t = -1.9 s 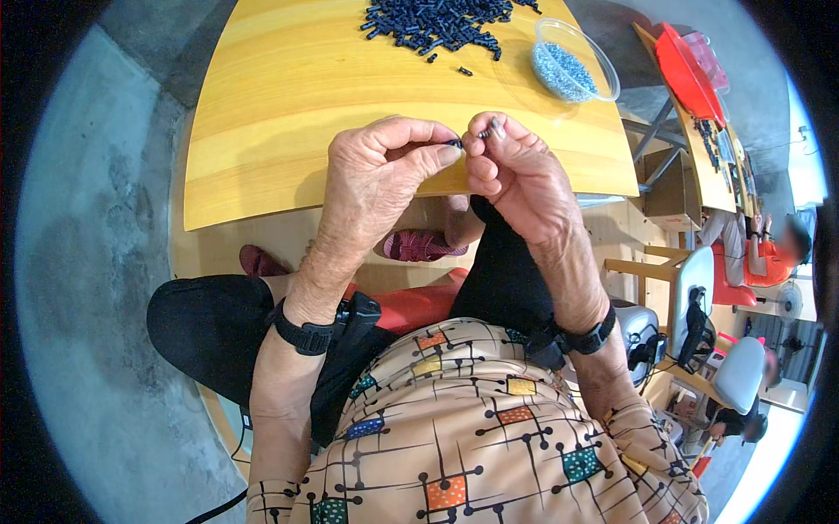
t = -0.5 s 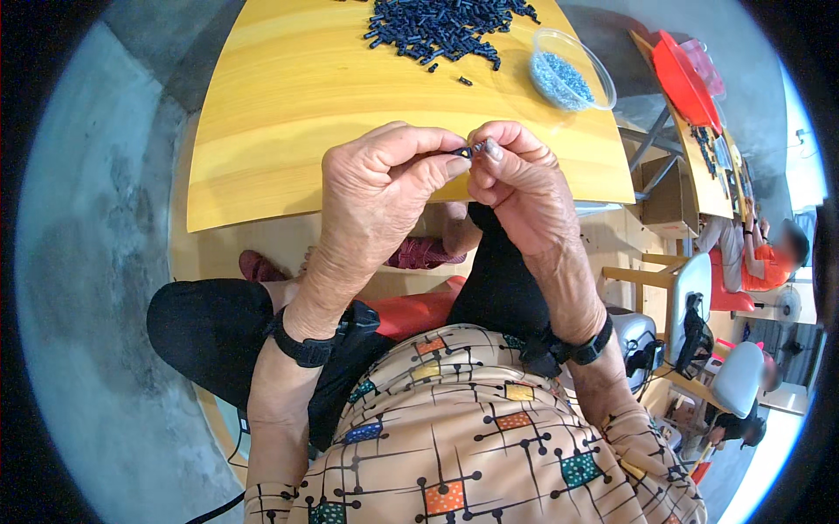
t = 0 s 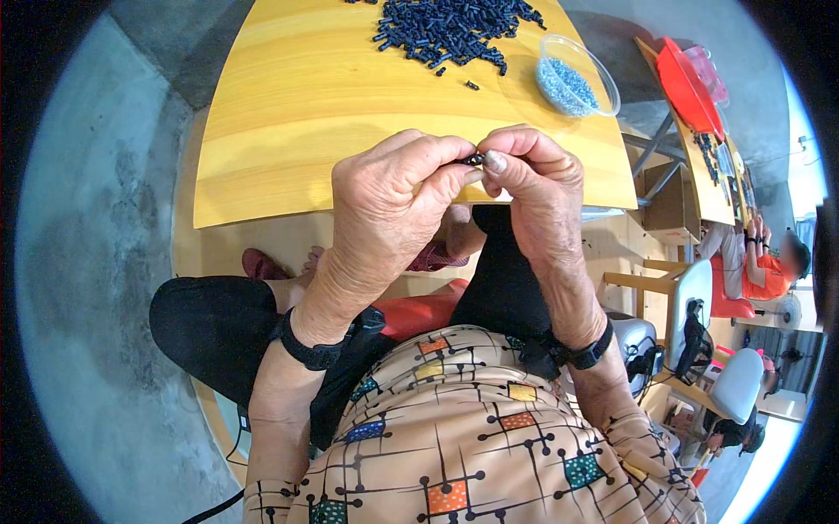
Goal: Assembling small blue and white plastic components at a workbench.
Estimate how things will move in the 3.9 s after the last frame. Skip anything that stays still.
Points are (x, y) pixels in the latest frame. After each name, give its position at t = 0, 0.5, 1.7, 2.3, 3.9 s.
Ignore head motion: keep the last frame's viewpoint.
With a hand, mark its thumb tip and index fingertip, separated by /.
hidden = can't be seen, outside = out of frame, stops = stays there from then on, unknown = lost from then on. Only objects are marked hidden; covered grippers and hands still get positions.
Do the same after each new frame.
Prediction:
dark blue plastic tube: (468, 160) (462, 161) (492, 166) (495, 172) (449, 102)
tiny pale blue insert: (480, 159) (472, 159) (504, 166) hidden (457, 101)
short dark blue plastic plug: (472, 85) (472, 85) (472, 85) (472, 85) (511, 68)
left hand: (464, 170)/(462, 152) (458, 170)/(459, 156) (475, 176)/(479, 159) (486, 182)/(488, 166) (451, 118)/(444, 98)
right hand: (487, 155)/(485, 147) (479, 160)/(487, 150) (511, 161)/(498, 149) (505, 161)/(500, 151) (529, 63)/(503, 56)

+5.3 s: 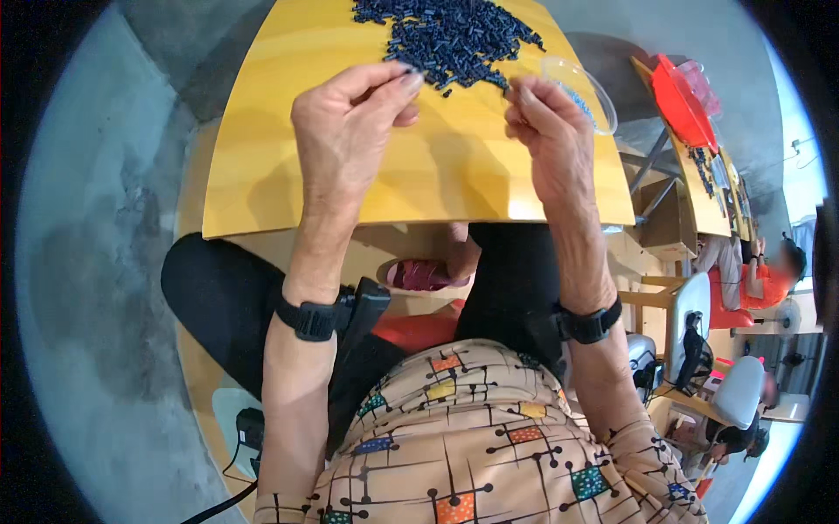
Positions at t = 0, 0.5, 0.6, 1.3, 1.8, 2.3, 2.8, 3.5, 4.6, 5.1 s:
dark blue plastic tube: (409, 71) (395, 118) (396, 117) (418, 129) (428, 134) (439, 142) (440, 147) (445, 151) hidden (454, 163)
tiny pale blue insert: hidden (399, 116) (400, 115) (423, 128) hidden hidden hidden hidden hidden hidden
short dark blue plastic plug: (507, 89) (449, 97) (440, 92) (458, 109) (445, 126) (456, 134) (457, 144) (460, 148) (464, 152) (463, 162)
left hand: (415, 77)/(411, 74) (397, 126)/(395, 118) (398, 124)/(395, 117) (416, 139)/(411, 126) (423, 144)/(421, 130) (431, 153)/(428, 138) (428, 157)/(430, 141) (436, 160)/(432, 149) unknown
right hand: (523, 92)/(514, 85) (460, 96)/(460, 84) (450, 97)/(452, 88) (477, 98)/(454, 104) (465, 112)/(443, 118) (477, 120)/(457, 127) (473, 128)/(459, 136) (477, 131)/(464, 143) (484, 138)/(467, 147) (475, 147)/(465, 157)

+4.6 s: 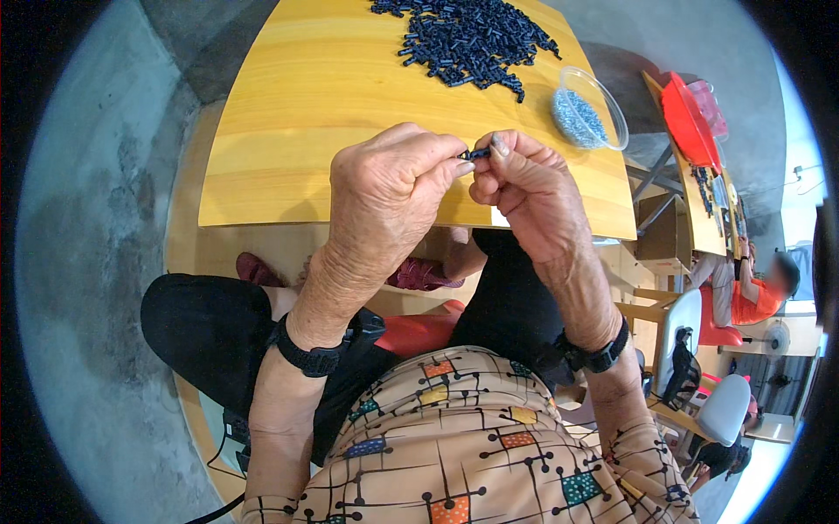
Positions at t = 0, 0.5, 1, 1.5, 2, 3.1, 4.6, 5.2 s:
dark blue plastic tube: hidden (469, 164) (465, 155) (469, 150) (478, 162) (458, 150) (440, 164) (441, 168)
short dark blue plastic plug: (480, 153) (477, 164) (472, 155) (479, 147) (485, 160) (462, 149) (444, 164) (447, 165)
right hand: (502, 141)/(483, 148) (491, 149)/(480, 158) (490, 143)/(477, 156) (503, 127)/(488, 154) (501, 141)/(484, 162) (472, 137)/(460, 156) (446, 157)/(449, 163) (453, 57)/(414, 64)

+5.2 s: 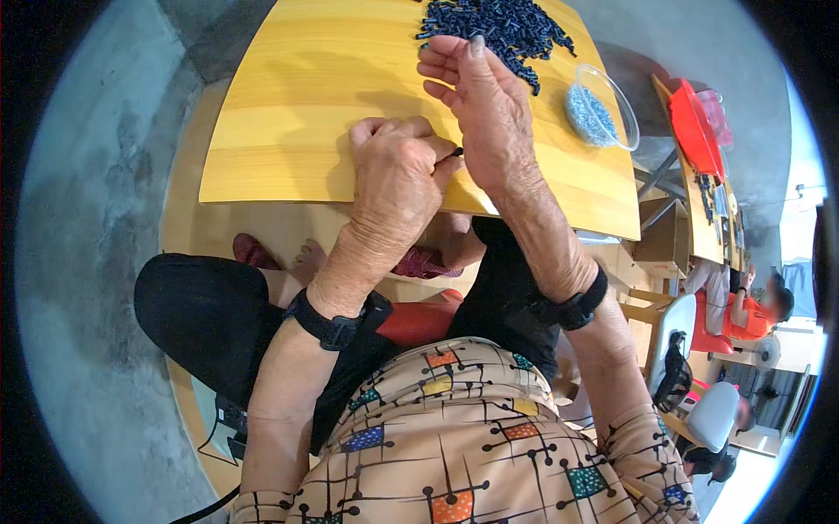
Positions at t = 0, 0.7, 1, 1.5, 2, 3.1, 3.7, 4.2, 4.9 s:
dark blue plastic tube: (454, 153) hidden hidden hidden hidden hidden hidden (447, 154) (485, 162)
short dark blue plastic plug: (460, 151) hidden hidden hidden hidden hidden hidden (455, 151) (501, 163)
left hand: (456, 161)/(447, 152) (452, 164)/(447, 153) (454, 160)/(447, 148) (455, 164)/(446, 146) (452, 162)/(439, 127) (443, 165)/(437, 158) (437, 160)/(435, 152) (437, 161)/(439, 152) (470, 170)/(476, 152)
right hand: (477, 42)/(433, 46) (429, 65)/(393, 78) (418, 77)/(384, 79) (407, 110)/(371, 83) (387, 121)/(369, 81) (432, 60)/(391, 76) (443, 55)/(397, 71) (453, 169)/(459, 156) (510, 168)/(496, 156)

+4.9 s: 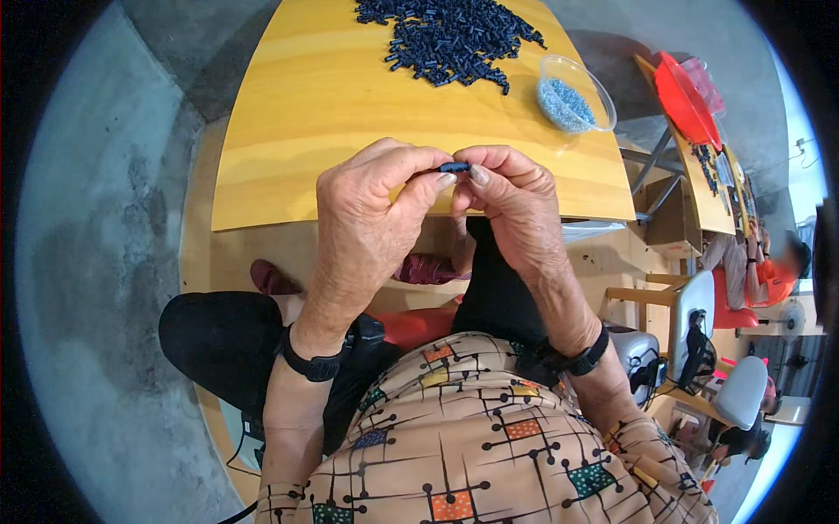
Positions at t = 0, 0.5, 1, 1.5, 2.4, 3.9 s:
dark blue plastic tube: (450, 168) (454, 171) (461, 175) (465, 179) (468, 194) (500, 218)
short dark blue plastic plug: (464, 166) (467, 172) (469, 175) (472, 179) (476, 194) hidden
left hand: (436, 177)/(438, 160) (437, 178)/(437, 162) (454, 179)/(452, 168) (455, 182)/(454, 172) (456, 189)/(452, 191) (493, 214)/(499, 220)
right hand: (474, 169)/(461, 160) (473, 175)/(464, 172) (474, 175)/(468, 178) (483, 174)/(474, 197) (489, 190)/(472, 207) (505, 238)/(484, 197)

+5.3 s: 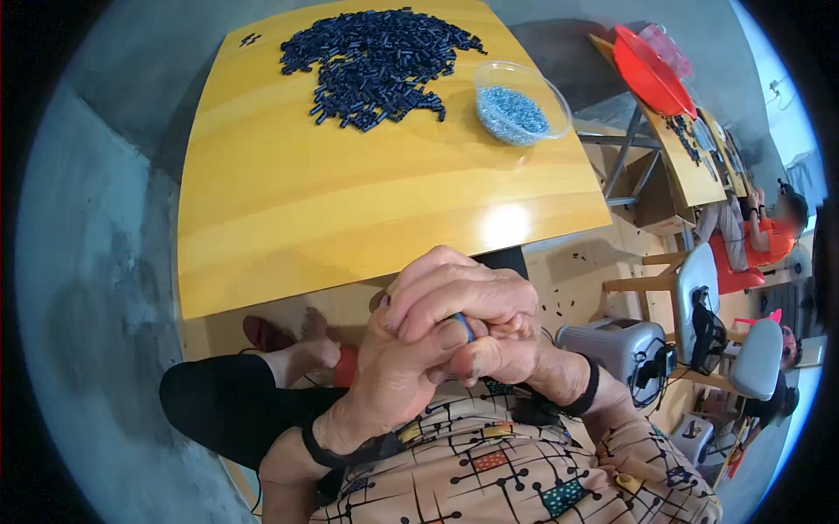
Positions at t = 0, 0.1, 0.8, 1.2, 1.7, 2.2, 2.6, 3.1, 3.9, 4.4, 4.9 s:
dark blue plastic tube: (463, 324) (455, 324) (432, 273) (425, 259) (564, 239) hidden hidden hidden hidden hidden hidden
left hand: (457, 330)/(480, 286) (455, 331)/(479, 288) (424, 275)/(440, 293) (401, 255)/(423, 259) (457, 279)/(479, 290) (371, 224)/(381, 220) (349, 208)/(358, 205) (315, 218)/(324, 209) (335, 214)/(338, 204) (378, 211)/(365, 173) (370, 208)/(360, 190)
right hand: (471, 386)/(428, 327) (464, 383)/(420, 331) (422, 304)/(401, 289) (416, 274)/(398, 257) (567, 249)/(552, 225) (631, 138)/(627, 126) (577, 119)/(574, 99) (455, 123)/(445, 117) (419, 148)/(420, 142) (380, 166)/(374, 184) (389, 167)/(375, 188)

